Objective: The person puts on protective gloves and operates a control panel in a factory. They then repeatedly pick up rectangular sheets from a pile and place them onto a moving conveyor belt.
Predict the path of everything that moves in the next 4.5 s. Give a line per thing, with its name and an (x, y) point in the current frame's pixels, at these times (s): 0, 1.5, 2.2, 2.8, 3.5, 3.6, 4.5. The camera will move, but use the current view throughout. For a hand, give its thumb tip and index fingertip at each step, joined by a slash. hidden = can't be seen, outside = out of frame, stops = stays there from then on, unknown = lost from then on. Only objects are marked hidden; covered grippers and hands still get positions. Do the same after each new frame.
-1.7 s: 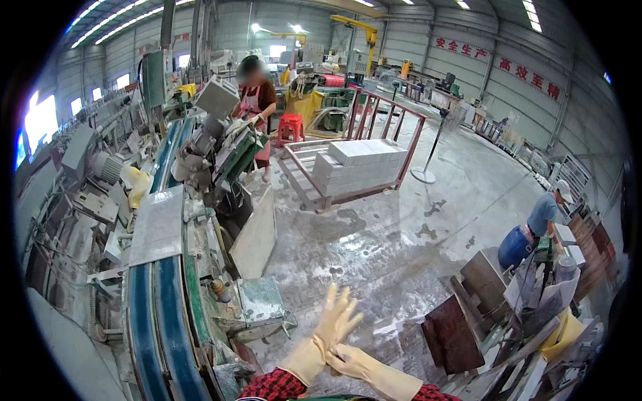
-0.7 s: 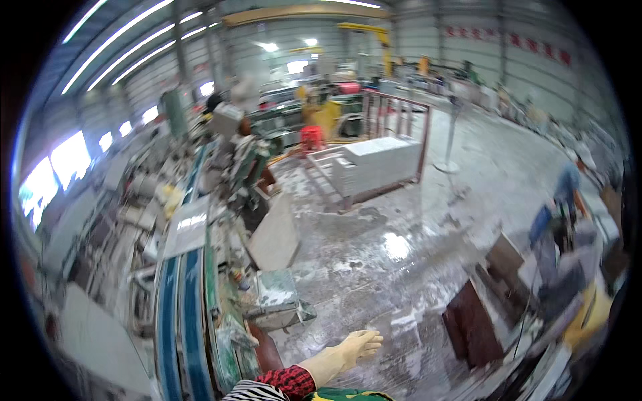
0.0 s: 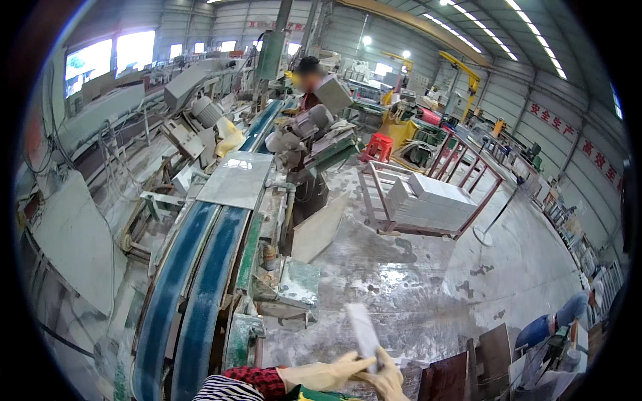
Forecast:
narrow grey marble tile: (363, 336) (279, 275) (216, 229) (225, 218) (225, 214) stops
left hand: (371, 359)/(369, 360) (278, 276)/(283, 279) (219, 235)/(217, 232) (230, 223)/(228, 222) (224, 218)/(217, 219) (234, 227)/(220, 216) (256, 245)/(251, 233)
right hand: (354, 372)/(376, 351) (295, 261)/(304, 257) (318, 344)/(322, 342) (326, 359)/(330, 354) (325, 354)/(328, 350) (324, 355)/(329, 351) (329, 365)/(333, 363)

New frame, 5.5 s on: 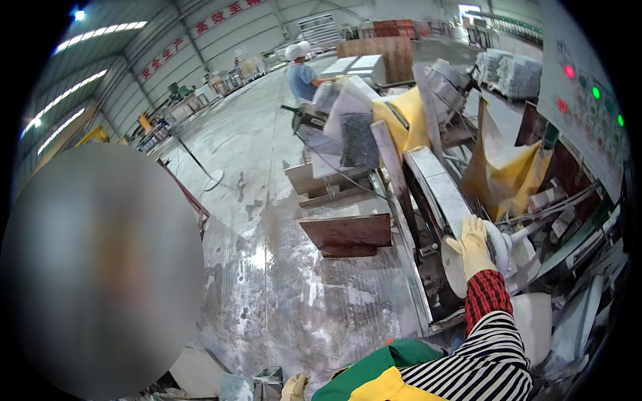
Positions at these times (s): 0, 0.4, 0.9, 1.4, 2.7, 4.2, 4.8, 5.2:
narrow grey marble tile: (450, 206) (454, 214) (452, 202) (321, 297) outside outside outside outside
left hand: (304, 374)/(307, 379) (320, 361)/(325, 365) (329, 347)/(332, 348) (317, 315)/(317, 312) outside outside outside outside
right hand: (451, 242)/(467, 217) (448, 242)/(461, 220) (457, 240)/(464, 215) (346, 331)/(343, 304) outside outside/(224, 400) (255, 393)/(258, 385) (263, 398)/(265, 392)

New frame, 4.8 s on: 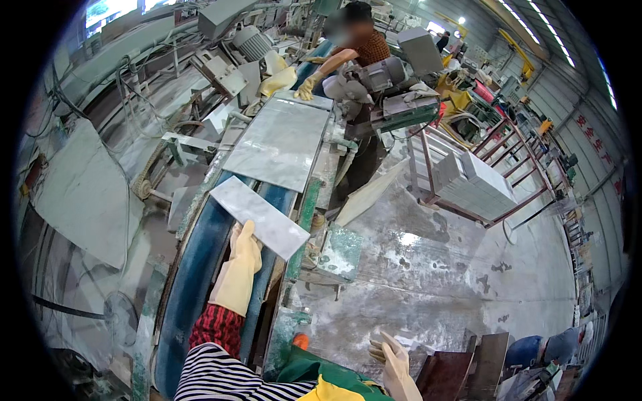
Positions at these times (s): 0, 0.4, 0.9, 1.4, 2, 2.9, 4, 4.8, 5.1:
narrow grey marble tile: (259, 218) (254, 201) (258, 196) (255, 193) (256, 197) (255, 195) (262, 179) stops
left hand: (249, 221)/(247, 213) (254, 205)/(246, 202) (258, 201)/(246, 197) (255, 200)/(245, 197) (256, 200)/(255, 201) (257, 182)/(249, 172) (268, 168)/(267, 161) stops
right hand: (382, 342)/(382, 334) (372, 345)/(371, 338) (368, 349)/(366, 341) (369, 355)/(367, 347) (359, 347)/(357, 339) (324, 269)/(328, 254) (304, 219)/(313, 203) stops

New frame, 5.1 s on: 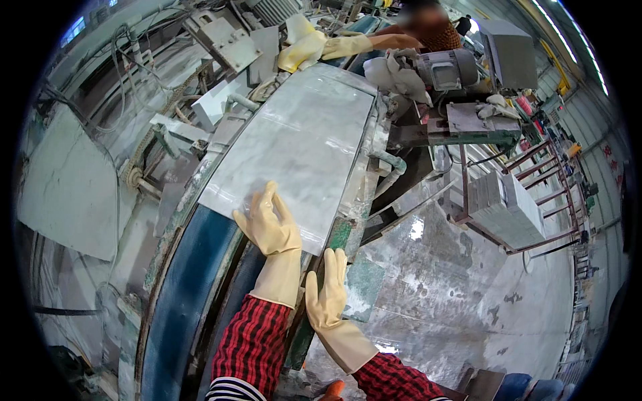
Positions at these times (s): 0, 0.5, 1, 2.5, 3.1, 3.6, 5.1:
narrow grey marble tile: hidden hidden hidden outside (238, 296) (245, 255) (255, 249)
left hand: (276, 197)/(274, 188) (283, 277)/(277, 260) (338, 304)/(336, 281) outside (226, 293)/(223, 276) (233, 252)/(225, 239) (201, 212)/(198, 199)
right hand: (314, 275)/(332, 254) (335, 360)/(346, 342) unknown

